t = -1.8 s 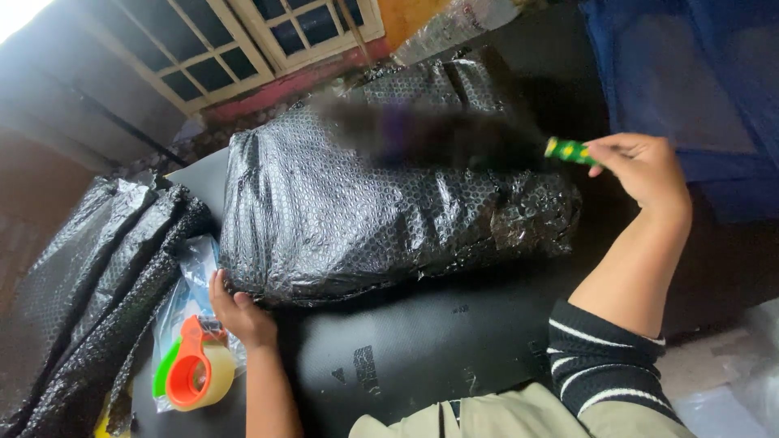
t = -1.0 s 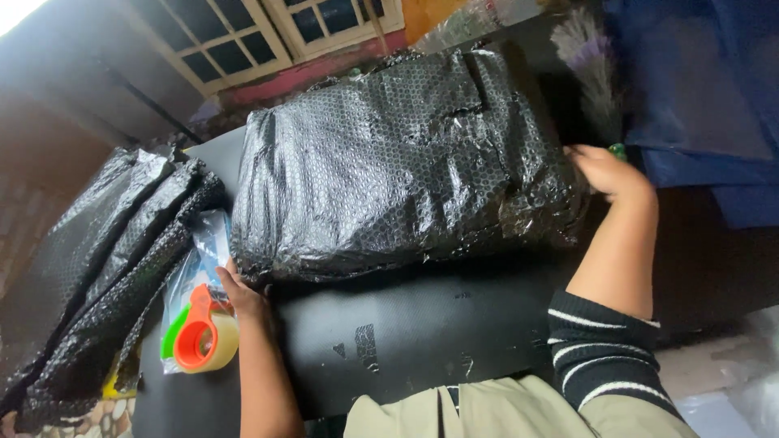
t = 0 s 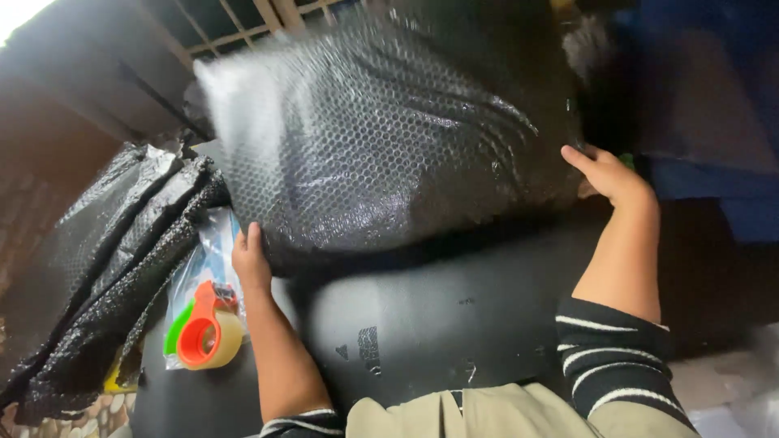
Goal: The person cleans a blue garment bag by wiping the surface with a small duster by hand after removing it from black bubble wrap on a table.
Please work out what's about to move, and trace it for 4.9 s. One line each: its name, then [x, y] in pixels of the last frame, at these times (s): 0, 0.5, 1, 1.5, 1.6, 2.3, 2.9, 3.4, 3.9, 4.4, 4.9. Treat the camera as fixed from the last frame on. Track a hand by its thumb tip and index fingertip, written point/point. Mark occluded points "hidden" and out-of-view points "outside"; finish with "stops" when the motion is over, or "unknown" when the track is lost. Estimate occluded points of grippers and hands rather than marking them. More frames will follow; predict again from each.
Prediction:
black bubble-wrapped package: [396, 140] [415, 175] [409, 188] [423, 180] [422, 161] [417, 166] [418, 177] [416, 177] [416, 170] [415, 173] [414, 177]
feather duster with green handle: [599, 97] [621, 122] [444, 110] [392, 145] [356, 209] [376, 190] [483, 113] [460, 171] [448, 205] [475, 177] [520, 128]
left hand: [254, 228]/[261, 229] [228, 251]/[246, 235] [226, 256]/[250, 237] [228, 259]/[253, 238] [227, 260]/[254, 238] [229, 255]/[252, 236] [225, 259]/[252, 241] stops
right hand: [560, 151]/[562, 154] [615, 193]/[645, 181] [541, 167]/[546, 145] [476, 180]/[480, 166] [463, 202]/[465, 188] [474, 189]/[474, 178] [572, 150]/[572, 140] [570, 168]/[567, 158] [565, 178]/[561, 167] [597, 175]/[592, 165] [638, 167]/[633, 161]

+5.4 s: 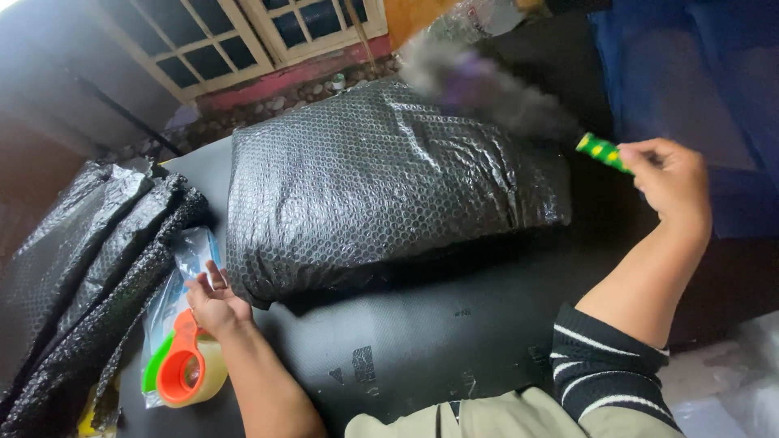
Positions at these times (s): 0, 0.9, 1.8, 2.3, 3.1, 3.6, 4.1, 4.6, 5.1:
black bubble-wrapped package: [396, 185] [393, 182] [405, 188] [612, 196] hidden hidden hidden hidden hidden
feather duster with green handle: [523, 112] [533, 113] [614, 99] stops
blue garment bag: [745, 79] [745, 79] [745, 79] [745, 79] [745, 79] outside [510, 163] [442, 175] [438, 179]
left hand: [190, 281]/[199, 284] [198, 279]/[216, 267] [232, 255]/[241, 255] [320, 248]/[301, 193] [474, 254]/[476, 225] [461, 237]/[462, 233] [331, 199]/[340, 189] [298, 226]/[288, 232] [310, 224]/[316, 217]
right hand: [623, 153]/[620, 152] [641, 153]/[636, 150] [542, 172]/[544, 178] outside outside outside [393, 291]/[369, 277] [551, 151]/[572, 126] [534, 159]/[551, 123]

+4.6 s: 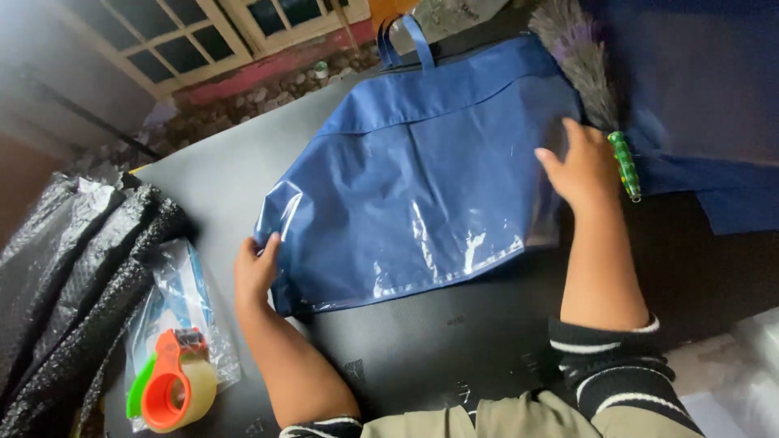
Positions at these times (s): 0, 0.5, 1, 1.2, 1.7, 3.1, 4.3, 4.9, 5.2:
feather duster with green handle: [596, 97] [596, 97] [596, 97] [596, 97] [596, 97] [356, 155] [350, 167] [441, 142] [414, 252]
blue garment bag: [420, 183] [415, 189] [404, 189] [410, 192] [397, 186] [369, 210] [351, 214] [339, 218] [344, 215]
left hand: [276, 236]/[267, 242] [284, 240]/[291, 232] [283, 253]/[255, 248] [274, 253]/[240, 240] [249, 250]/[211, 247] [463, 320]/[472, 278] [456, 323]/[467, 279] stops
right hand: [532, 154]/[554, 127] [515, 163]/[532, 124] [527, 174]/[550, 131] [536, 172]/[567, 125] [549, 184]/[541, 156] [433, 180]/[426, 167] [430, 192]/[422, 177] [528, 168]/[517, 156] [515, 208]/[496, 204]

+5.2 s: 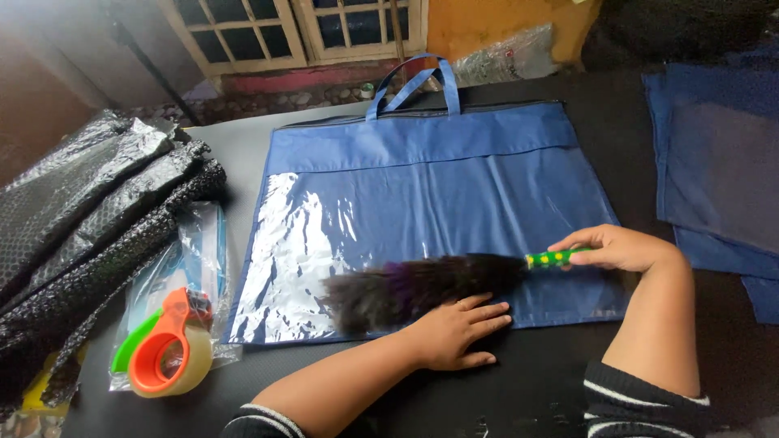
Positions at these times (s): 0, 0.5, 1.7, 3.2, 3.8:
feather duster with green handle: [463, 277] [472, 231] [552, 218] [512, 239] [428, 213]
right hand: [570, 258]/[548, 250] [570, 250]/[551, 239] [641, 260]/[625, 245] [610, 252]/[594, 234] [500, 258]/[495, 244]

